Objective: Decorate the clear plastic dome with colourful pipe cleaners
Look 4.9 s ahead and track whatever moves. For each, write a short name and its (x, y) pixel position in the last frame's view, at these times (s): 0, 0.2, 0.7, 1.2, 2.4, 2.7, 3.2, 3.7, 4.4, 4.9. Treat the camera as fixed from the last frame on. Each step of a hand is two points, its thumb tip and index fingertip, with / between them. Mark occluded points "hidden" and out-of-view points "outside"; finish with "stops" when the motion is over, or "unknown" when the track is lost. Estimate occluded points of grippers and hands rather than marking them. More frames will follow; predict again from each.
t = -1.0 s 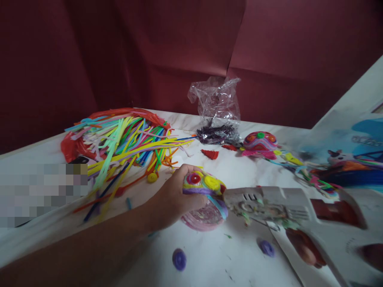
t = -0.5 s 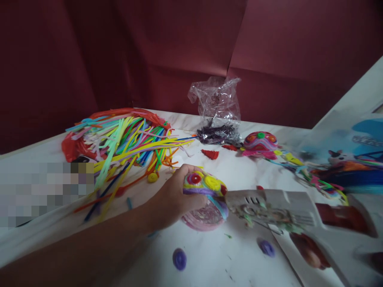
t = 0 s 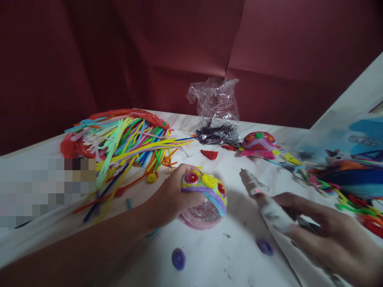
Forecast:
white hot glue gun: (268, 209) (246, 205) (247, 202) (241, 197) stops
left hand: (203, 198)/(202, 178) (203, 198)/(202, 178) (204, 200)/(202, 178) (205, 199)/(203, 177) (204, 200)/(201, 178) (203, 199)/(202, 179) (203, 204)/(204, 181) (202, 208)/(208, 183) (200, 208)/(208, 173) (201, 208)/(211, 179)
right hand: (279, 212)/(267, 205) (257, 212)/(254, 205) (254, 203)/(253, 192) (216, 196)/(208, 183) (217, 200)/(214, 194) (218, 199)/(217, 196) (213, 198)/(210, 190) (213, 198)/(211, 185) (218, 197)/(213, 187) (219, 203)/(213, 191)

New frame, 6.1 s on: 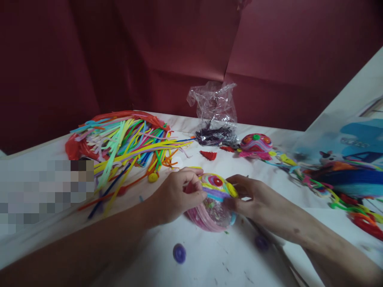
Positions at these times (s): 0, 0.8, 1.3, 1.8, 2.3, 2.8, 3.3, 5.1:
left hand: (206, 194)/(200, 197) (203, 195)/(198, 196) (203, 196)/(199, 194) (204, 199)/(207, 171) (205, 202)/(209, 178) stops
right hand: (228, 200)/(222, 189) (221, 198)/(222, 192) (222, 201)/(226, 195) (222, 201)/(225, 196) (234, 192)/(227, 178) (233, 201)/(226, 188) (231, 200)/(225, 190) (232, 197)/(225, 186)

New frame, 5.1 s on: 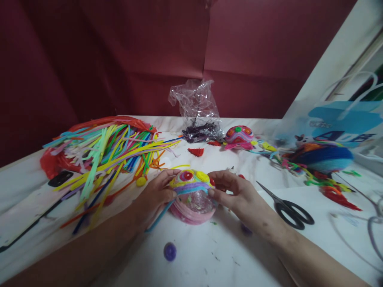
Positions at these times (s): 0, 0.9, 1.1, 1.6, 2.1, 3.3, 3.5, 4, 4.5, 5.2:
clear plastic dome decorated with pipe cleaners: (193, 196) (193, 194) (193, 195) (194, 194) (194, 195) (192, 194) (193, 195) (193, 194) (187, 192) (187, 194)
right hand: (210, 191)/(206, 181) (208, 189)/(206, 182) (208, 190)/(207, 183) (210, 190)/(208, 183) (211, 191)/(208, 185) (209, 199)/(206, 182) (211, 199)/(207, 183) (209, 197)/(206, 182) (205, 203)/(201, 187) (208, 205)/(206, 199)

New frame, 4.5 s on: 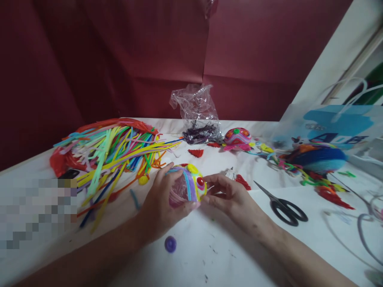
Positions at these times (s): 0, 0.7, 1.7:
left hand: (190, 199)/(182, 173) (182, 196)/(187, 176) (186, 199)/(190, 175)
right hand: (203, 196)/(199, 183) (205, 197)/(204, 194) (200, 189)/(204, 186)

